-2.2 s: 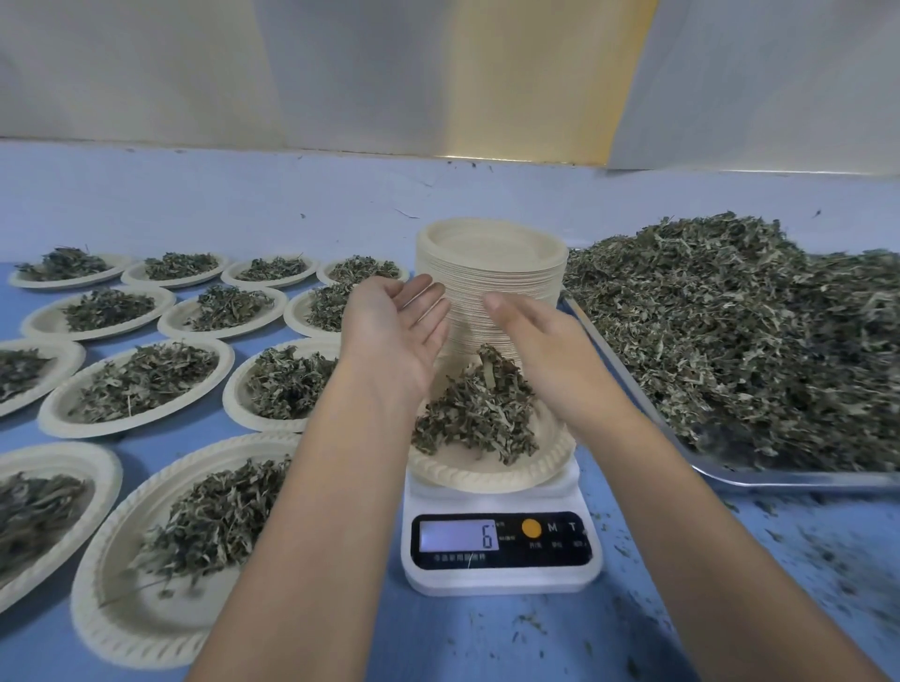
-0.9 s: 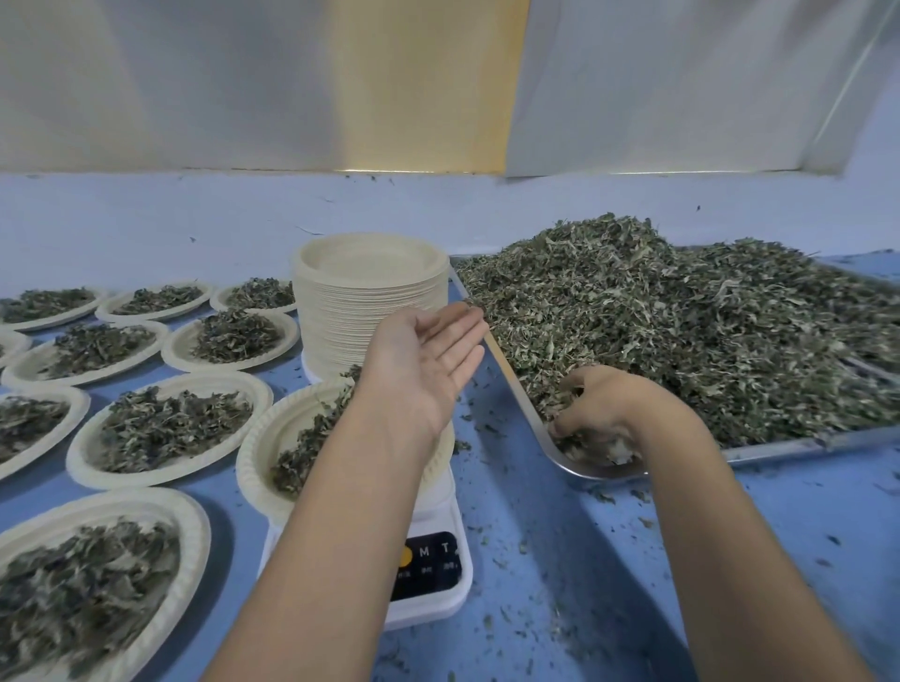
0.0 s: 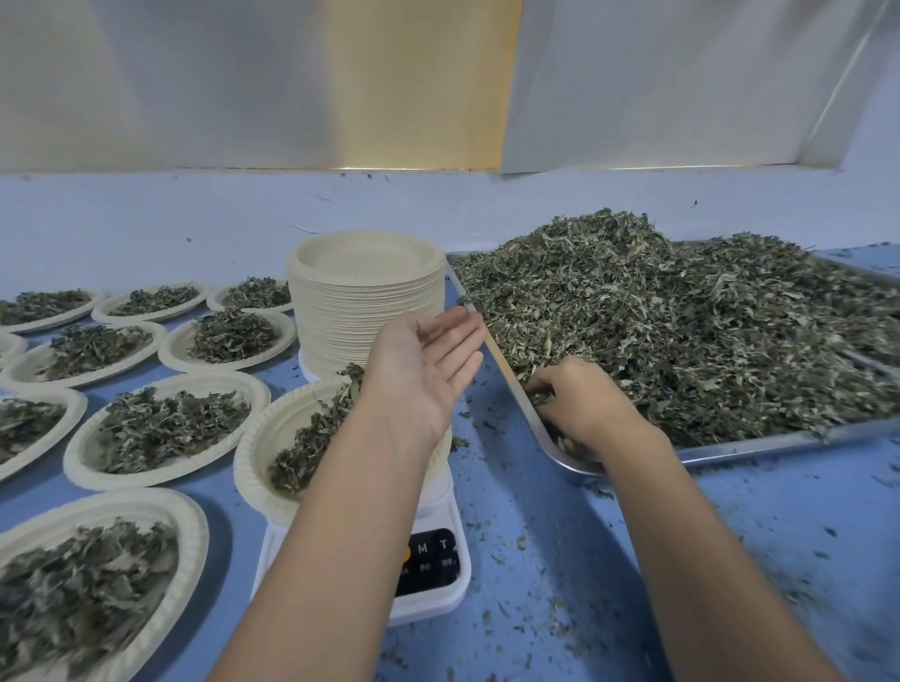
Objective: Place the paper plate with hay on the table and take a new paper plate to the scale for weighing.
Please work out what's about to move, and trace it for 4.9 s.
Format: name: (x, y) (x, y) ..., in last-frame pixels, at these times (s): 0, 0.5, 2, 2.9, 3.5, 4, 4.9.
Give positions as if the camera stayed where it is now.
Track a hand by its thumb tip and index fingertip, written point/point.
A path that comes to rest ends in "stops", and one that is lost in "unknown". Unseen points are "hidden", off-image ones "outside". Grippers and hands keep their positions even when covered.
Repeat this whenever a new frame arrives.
small pinch of hay: hidden (552, 381) (306, 333) (308, 339) (325, 347) (345, 327) (560, 354)
left hand: (444, 329)/(477, 314) (466, 345)/(500, 333) (287, 326)/(298, 296) (311, 329)/(325, 296) (326, 335)/(354, 300) (337, 323)/(358, 285) (540, 304)/(567, 317)
right hand: (544, 401)/(520, 389) (543, 369)/(538, 366) (321, 339)/(328, 314) (304, 332)/(308, 309) (334, 335)/(328, 327) (359, 317)/(345, 307) (587, 333)/(564, 310)

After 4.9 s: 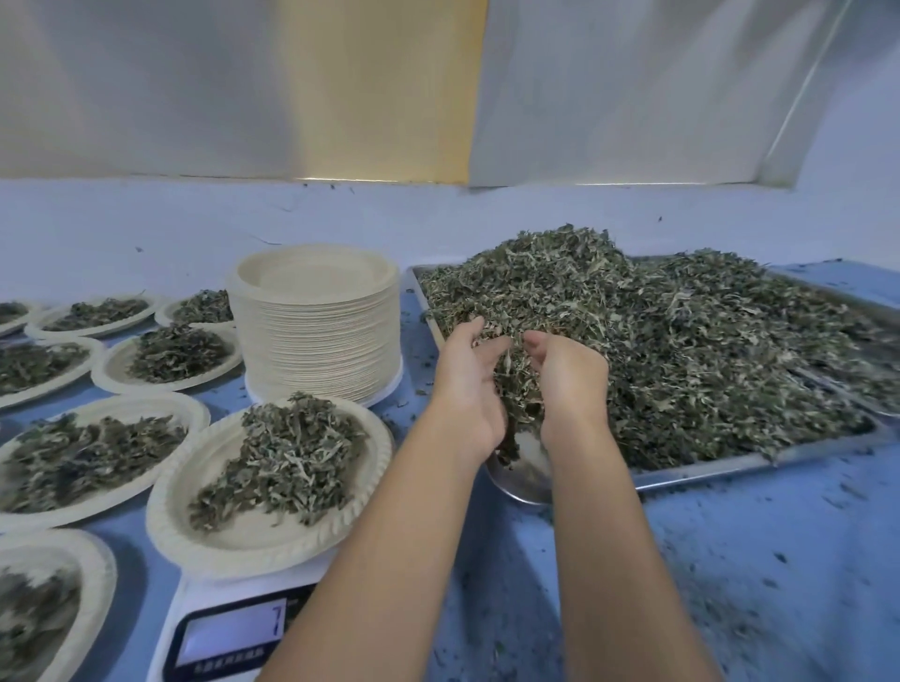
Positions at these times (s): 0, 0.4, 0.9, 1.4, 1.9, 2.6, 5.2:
paper plate with hay: (271, 482) (271, 482) (271, 482) (271, 482) (281, 482) (220, 443) outside
left hand: (492, 323)/(522, 336) (473, 334)/(493, 342) (347, 323)/(371, 300) (173, 384)/(203, 349) (202, 410)/(222, 386) (136, 405)/(153, 372) outside
right hand: (543, 352)/(519, 329) (504, 353)/(495, 331) (407, 337)/(393, 334) (369, 368)/(352, 363) (368, 385)/(341, 373) (300, 348)/(264, 337) outside

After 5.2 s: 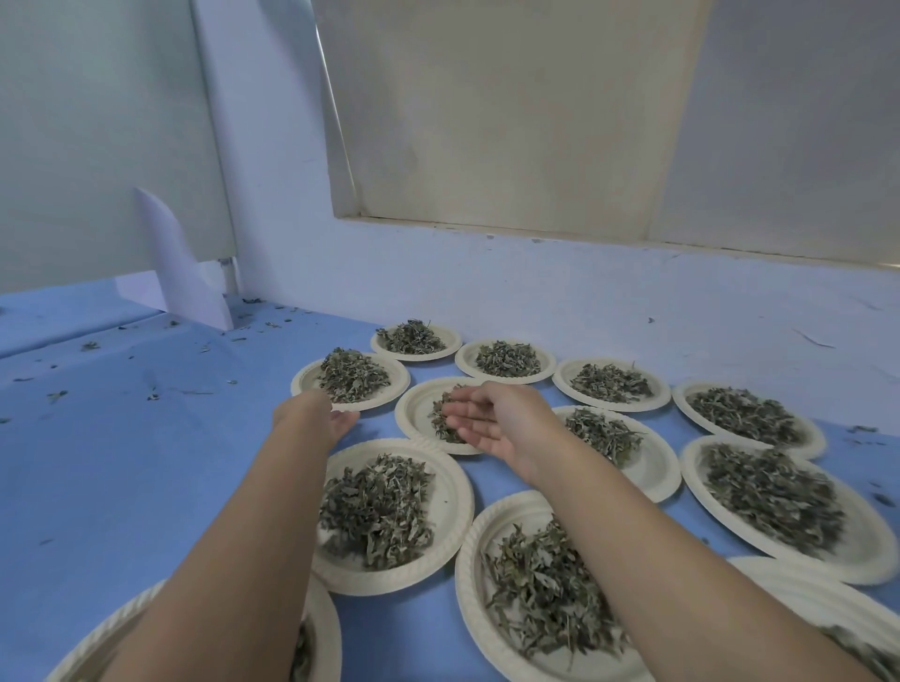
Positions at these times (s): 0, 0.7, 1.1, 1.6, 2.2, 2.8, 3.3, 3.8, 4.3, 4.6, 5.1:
left hand: (328, 407)/(332, 407) (487, 390)/(500, 385) outside outside outside outside outside outside outside outside outside
right hand: (471, 400)/(449, 397) (603, 410)/(577, 406) outside outside outside outside unknown

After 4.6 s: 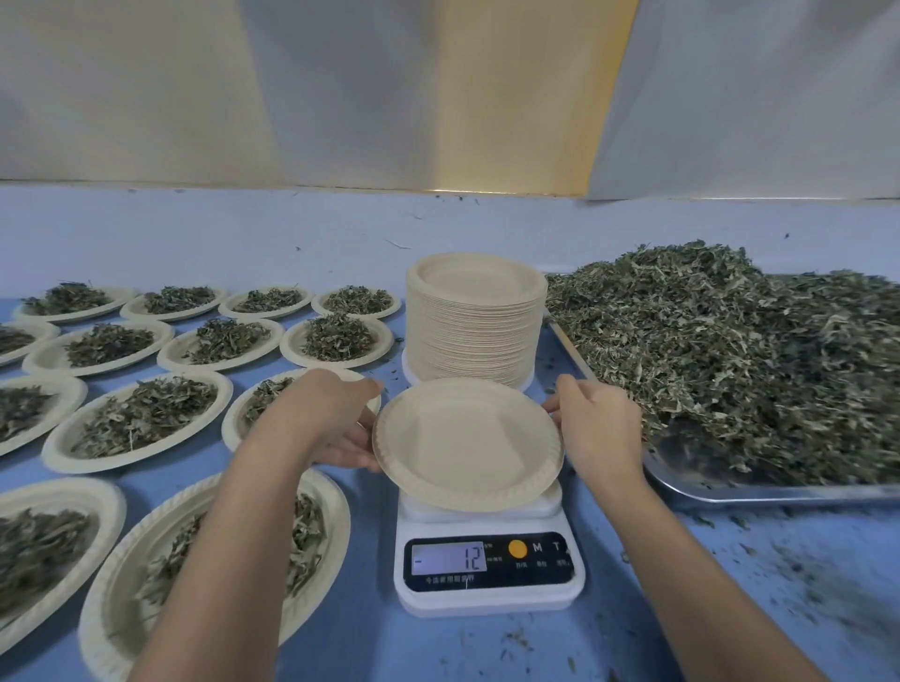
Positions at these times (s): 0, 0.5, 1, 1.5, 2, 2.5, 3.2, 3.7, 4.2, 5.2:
handful of hay: hidden hidden hidden hidden hidden (647, 368) (574, 314) (455, 371) (466, 394) (435, 382)
left hand: (383, 384)/(379, 432) (387, 384)/(372, 415) (520, 302)/(551, 308) (555, 302)/(588, 310) (567, 315)/(598, 322) (596, 344)/(617, 347) (518, 335)/(558, 343) (392, 331)/(445, 335) (440, 310)/(455, 334) (375, 316)/(389, 332)
right hand: (569, 378)/(557, 413) (574, 377)/(576, 410) (612, 404)/(652, 357) (605, 371)/(600, 377) (622, 396)/(607, 378) (653, 351)/(648, 338) (591, 280)/(600, 264) (449, 339)/(452, 322) (444, 374)/(428, 352) (443, 410)/(441, 358)

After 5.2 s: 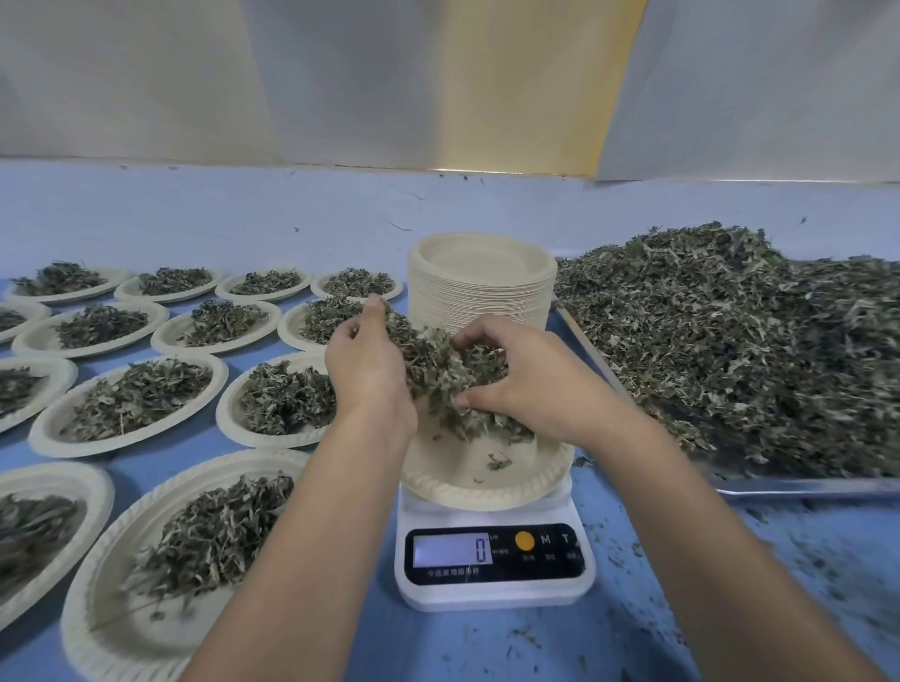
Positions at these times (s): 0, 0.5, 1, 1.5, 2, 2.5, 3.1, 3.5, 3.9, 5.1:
handful of hay: (439, 366) (414, 341) (417, 332) (426, 330) (424, 337) (410, 337) (409, 337) (415, 334) (442, 339) (411, 330)
left hand: (375, 295)/(390, 313) (378, 282)/(392, 300) (377, 281)/(390, 286) (390, 280)/(405, 291) (383, 289)/(403, 293) (383, 299)/(405, 304) (382, 300)/(400, 302) (393, 300)/(410, 299) (434, 297)/(447, 297) (390, 285)/(409, 294)
right hand: (447, 395)/(445, 341) (464, 343)/(466, 361) (432, 351)/(425, 287) (419, 344)/(417, 309) (454, 330)/(452, 323) (501, 327)/(494, 314) (476, 366)/(473, 374) (483, 328)/(468, 312) (446, 322)/(447, 302) (481, 314)/(491, 310)

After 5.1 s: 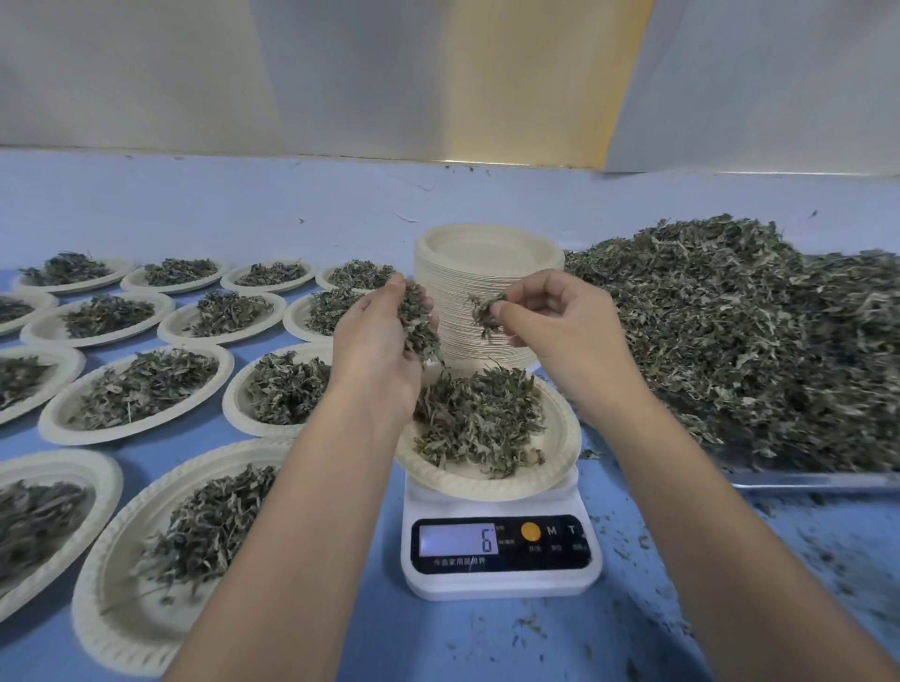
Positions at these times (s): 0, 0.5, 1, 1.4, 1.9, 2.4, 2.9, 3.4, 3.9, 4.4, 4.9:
handful of hay: (418, 321) (419, 323) (424, 324) (438, 322) (502, 293) (688, 329) hidden hidden hidden hidden hidden
left hand: (397, 276)/(416, 285) (400, 277)/(418, 287) (409, 280)/(423, 283) (426, 285)/(442, 291) (486, 255)/(503, 254) (690, 283)/(711, 278) (698, 284)/(688, 305) (708, 291)/(700, 313) (581, 289)/(613, 294) (393, 313)/(415, 302) (391, 347)/(409, 334)
right hand: (488, 305)/(499, 301) (482, 319)/(492, 319) (477, 313)/(486, 319) (433, 344)/(441, 324) (585, 275)/(565, 262) (700, 319)/(682, 290) (731, 346)/(715, 330) (693, 344)/(708, 312) (599, 296)/(587, 275) (546, 344)/(523, 335) (554, 355)/(528, 339)

